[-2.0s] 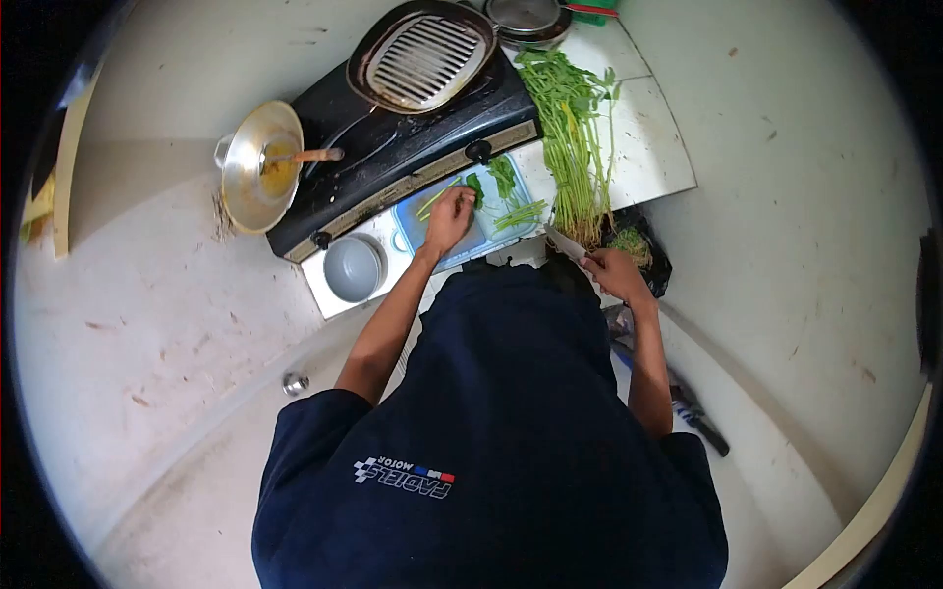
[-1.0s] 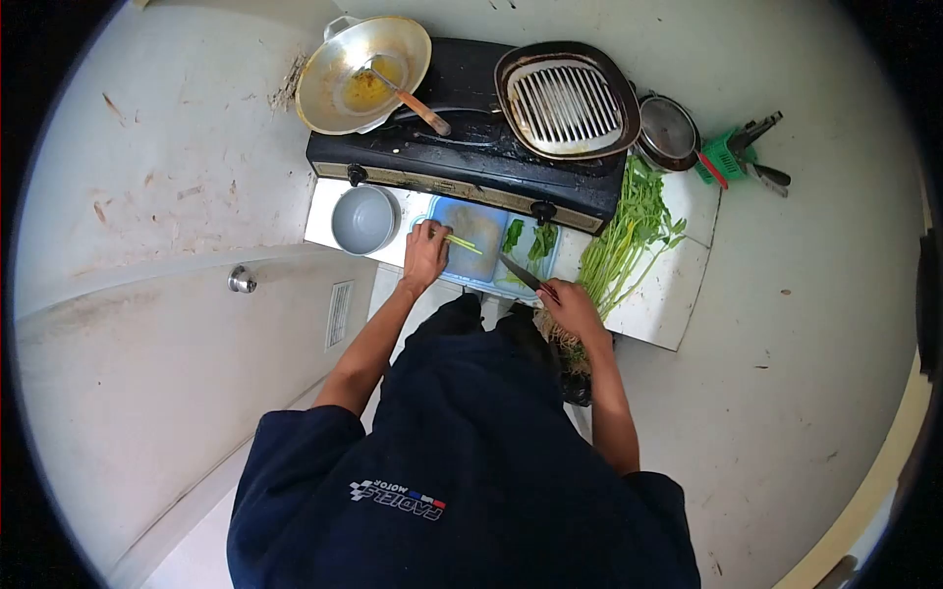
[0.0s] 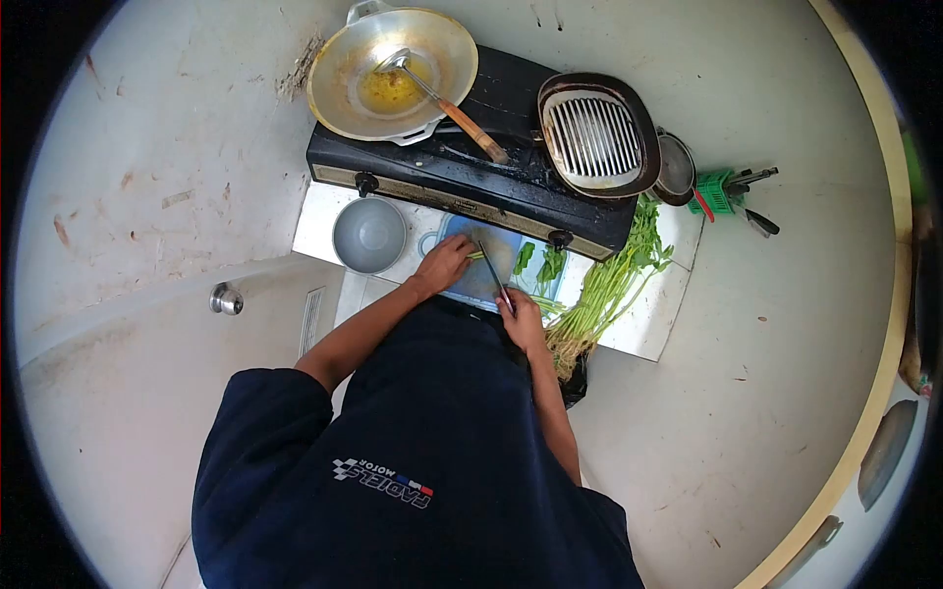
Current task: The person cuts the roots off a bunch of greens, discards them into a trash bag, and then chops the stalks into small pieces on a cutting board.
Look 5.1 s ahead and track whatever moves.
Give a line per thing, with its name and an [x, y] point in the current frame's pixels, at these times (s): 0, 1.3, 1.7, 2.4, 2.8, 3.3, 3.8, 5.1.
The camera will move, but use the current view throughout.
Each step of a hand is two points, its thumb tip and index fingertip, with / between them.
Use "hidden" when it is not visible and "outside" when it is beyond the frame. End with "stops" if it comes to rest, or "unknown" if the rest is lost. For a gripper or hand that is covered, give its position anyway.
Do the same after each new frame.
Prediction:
kitchen knife: [498, 281] [477, 268] [476, 266] stops
right hand: [500, 298]/[505, 292] [474, 286]/[486, 284] [473, 284]/[486, 283] [469, 278]/[482, 280] [473, 281]/[486, 284] [473, 284]/[487, 283] [469, 283]/[483, 284] [468, 275]/[480, 279]

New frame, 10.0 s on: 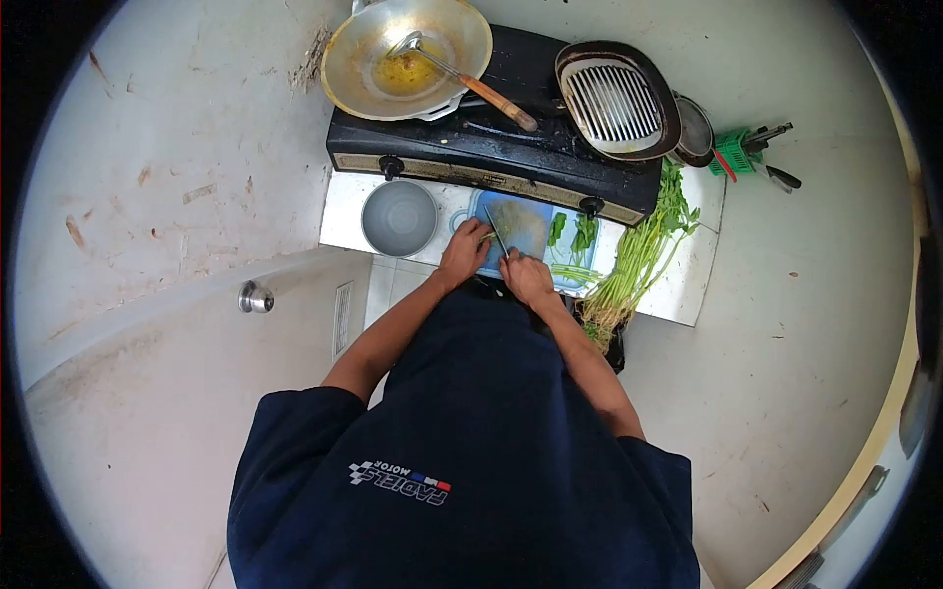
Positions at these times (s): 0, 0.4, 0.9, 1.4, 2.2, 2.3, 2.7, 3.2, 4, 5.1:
right hand: [502, 260]/[515, 259] [504, 264]/[517, 263] [508, 269]/[519, 267] [512, 278]/[521, 284] [510, 274]/[521, 274] [515, 277]/[526, 276] [513, 272]/[524, 271] [510, 270]/[522, 268] stops

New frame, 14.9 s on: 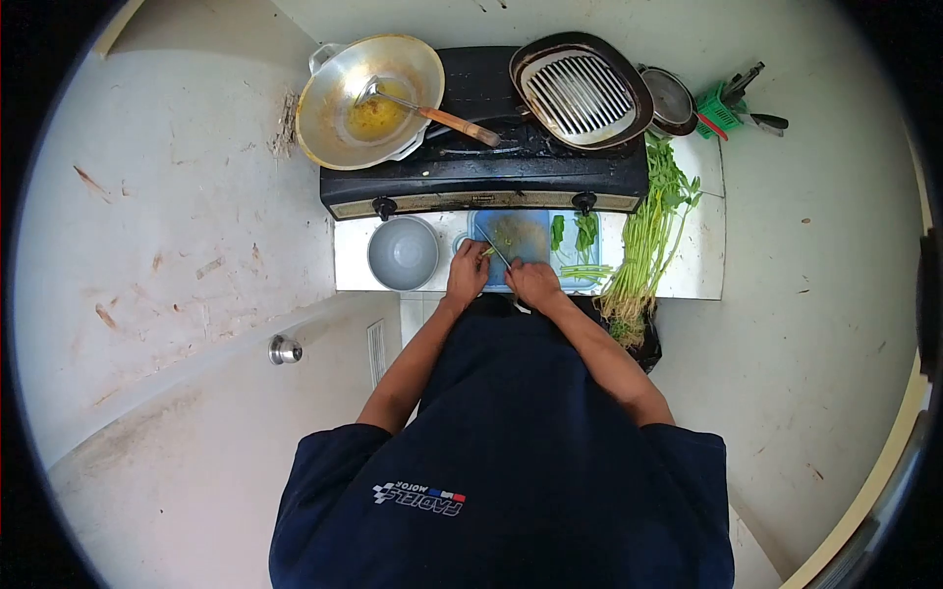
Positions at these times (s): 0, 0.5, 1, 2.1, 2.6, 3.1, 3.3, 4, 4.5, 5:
right hand: [506, 272]/[521, 272] [506, 275]/[520, 276] [509, 281]/[523, 280] [520, 284]/[533, 281] [516, 285]/[529, 281] [507, 277]/[521, 277] [502, 270]/[516, 271] [517, 285]/[531, 284] [515, 283]/[528, 281] [519, 289]/[534, 289]

